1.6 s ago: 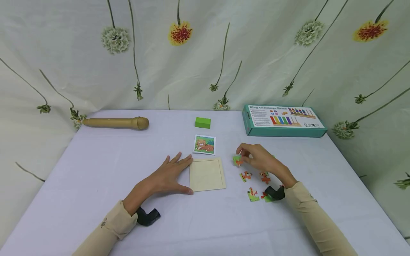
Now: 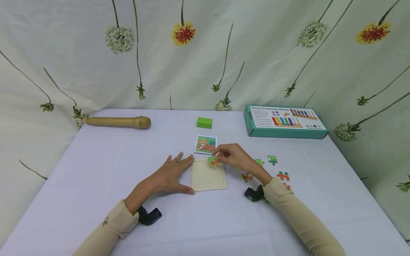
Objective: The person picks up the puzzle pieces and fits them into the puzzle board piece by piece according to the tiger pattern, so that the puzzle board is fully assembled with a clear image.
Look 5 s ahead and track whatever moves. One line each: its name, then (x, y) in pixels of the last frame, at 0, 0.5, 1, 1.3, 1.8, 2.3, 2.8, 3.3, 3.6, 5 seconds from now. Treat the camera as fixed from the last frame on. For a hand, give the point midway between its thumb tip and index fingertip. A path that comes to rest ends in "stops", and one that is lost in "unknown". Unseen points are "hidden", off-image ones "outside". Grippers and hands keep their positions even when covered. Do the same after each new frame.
green and orange corner puzzle piece: (213, 162) (207, 164) (200, 165) stops
right hand: (206, 158) (199, 157) (194, 161) (193, 162) (191, 162) (191, 163) (190, 166) (190, 165) (191, 165) (246, 153)

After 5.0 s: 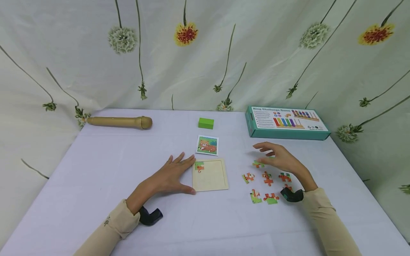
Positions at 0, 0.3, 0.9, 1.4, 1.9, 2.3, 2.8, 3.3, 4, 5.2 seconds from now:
green and orange edge puzzle piece: (259, 164) (259, 164) (259, 164) (259, 163) (259, 163) (259, 162) (259, 162) (258, 161) (256, 160) (248, 160)
right hand: (247, 154) (252, 156) (251, 161) (249, 163) (249, 163) (249, 163) (248, 162) (248, 161) (247, 161) (240, 161)

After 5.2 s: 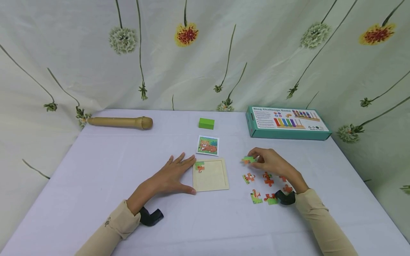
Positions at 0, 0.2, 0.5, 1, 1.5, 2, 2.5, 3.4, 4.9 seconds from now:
green and orange edge puzzle piece: (249, 160) (246, 159) (236, 159) (223, 159) (213, 163) (209, 165) stops
right hand: (241, 161) (238, 161) (228, 160) (215, 160) (205, 164) (201, 165) (201, 165) (201, 165) (204, 164)

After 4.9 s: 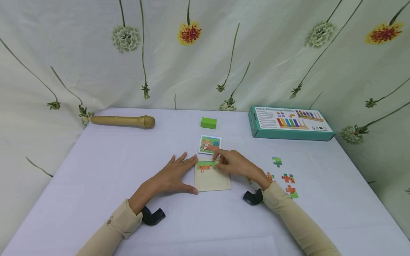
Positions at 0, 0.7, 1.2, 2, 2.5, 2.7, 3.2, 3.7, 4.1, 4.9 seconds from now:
green and teal corner puzzle piece: (277, 161) (277, 161) (277, 161) (277, 161) (277, 160) (278, 160) (279, 158) (279, 156) (271, 154) (247, 155)
right hand: (206, 164) (230, 158) (258, 153) (269, 159) (267, 162) (268, 161) (268, 157) (270, 154) (264, 152) (239, 152)

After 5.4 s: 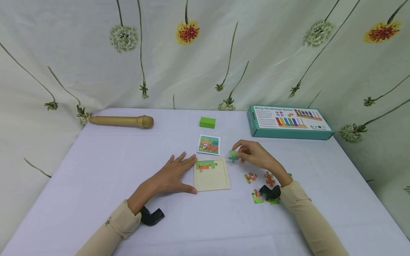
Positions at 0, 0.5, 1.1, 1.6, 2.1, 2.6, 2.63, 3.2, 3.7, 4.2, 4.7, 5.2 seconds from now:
green and teal corner puzzle piece: (234, 156) (225, 158) (220, 163) stops
right hand: (226, 153) (219, 155) (213, 158) (212, 159) (212, 160) (211, 160) (211, 160) (211, 160) (211, 161) (212, 159) (229, 159) (243, 172)

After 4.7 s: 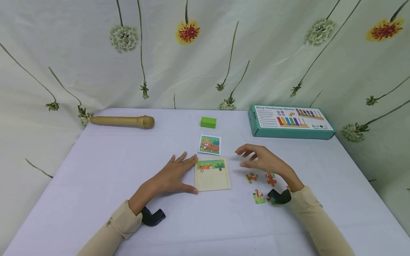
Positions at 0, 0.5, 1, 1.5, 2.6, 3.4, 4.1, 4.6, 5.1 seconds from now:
tiger face puzzle piece: (252, 177) (252, 177) (252, 177) (250, 176) (243, 165) (233, 163) (217, 165) (208, 170) (205, 172)
right hand: (230, 159) (243, 172) (243, 175) (243, 175) (237, 164) (225, 160) (210, 163) (202, 168) (198, 170)

